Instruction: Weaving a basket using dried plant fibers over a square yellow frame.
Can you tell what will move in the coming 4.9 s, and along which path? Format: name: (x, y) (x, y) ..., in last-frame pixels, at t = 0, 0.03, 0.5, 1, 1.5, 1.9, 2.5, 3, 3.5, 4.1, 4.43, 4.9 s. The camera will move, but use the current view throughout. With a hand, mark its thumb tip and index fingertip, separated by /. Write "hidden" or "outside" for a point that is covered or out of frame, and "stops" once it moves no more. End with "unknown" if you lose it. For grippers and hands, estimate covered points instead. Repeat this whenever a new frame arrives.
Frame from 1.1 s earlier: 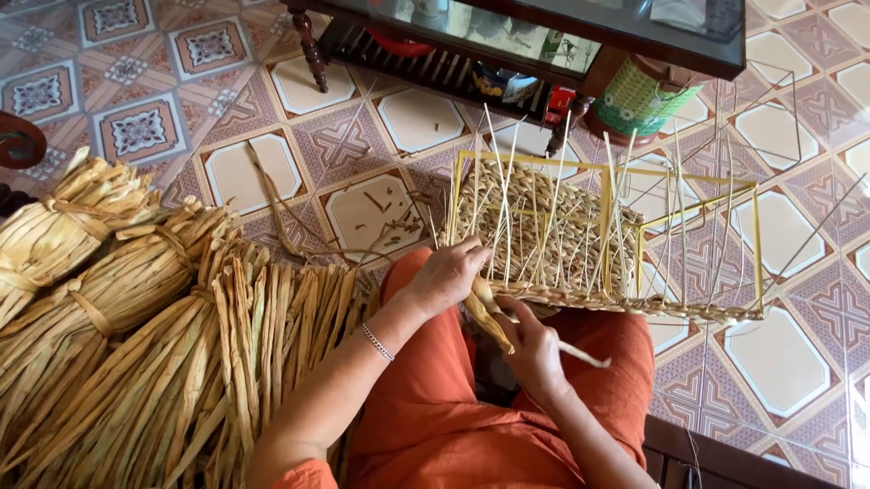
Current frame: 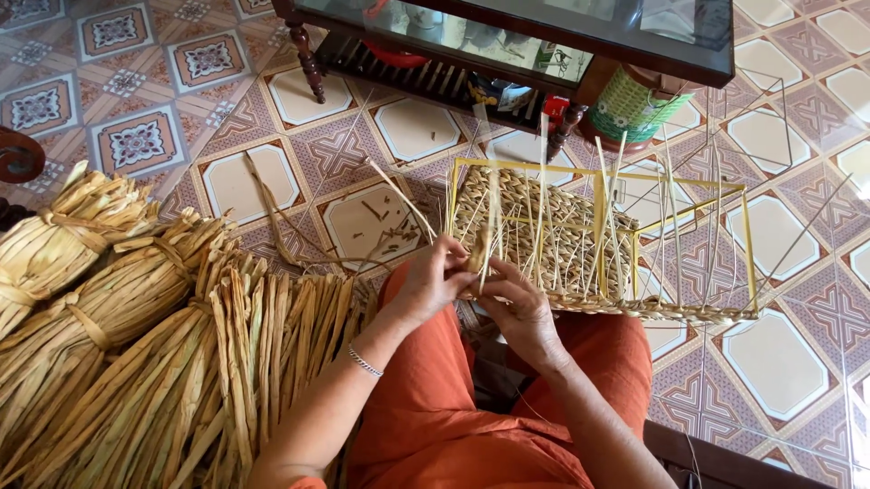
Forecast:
dried plant fiber strand: (478, 258) (484, 258) (491, 281) (494, 280) (496, 298) (499, 302) (507, 291) (525, 287) (512, 285) (522, 296) (522, 289) (517, 291)
left hand: (475, 272)/(465, 251) (476, 269)/(466, 255) (484, 288)/(484, 276) (482, 271)/(471, 266) (492, 273)/(480, 268) (494, 270)/(484, 250) (488, 305)/(509, 286) (504, 289)/(497, 280) (495, 284)/(493, 285) (509, 273)/(503, 237) (499, 275)/(517, 265) (509, 272)/(508, 266)
right hand: (478, 299)/(475, 291) (478, 301)/(474, 293) (493, 287)/(500, 276) (494, 278)/(518, 267) (505, 302)/(537, 297) (515, 312)/(536, 306) (532, 285)/(528, 281) (551, 285)/(557, 293) (521, 276)/(544, 285) (535, 325)/(542, 289) (531, 286)/(543, 283) (527, 294)/(533, 287)

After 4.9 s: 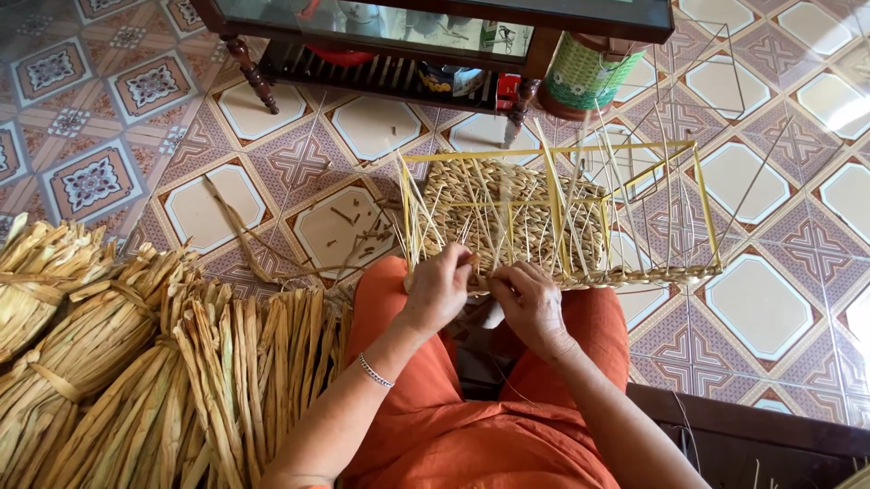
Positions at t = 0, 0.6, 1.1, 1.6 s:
dried plant fiber strand: (481, 284) (499, 284) (490, 285) (491, 289)
left hand: (471, 265)/(469, 261) (492, 281)/(488, 277) (479, 276)/(486, 277) (489, 265)/(492, 262)
right hand: (491, 285)/(496, 277) (503, 282)/(512, 263) (494, 278)/(516, 280) (491, 285)/(499, 276)

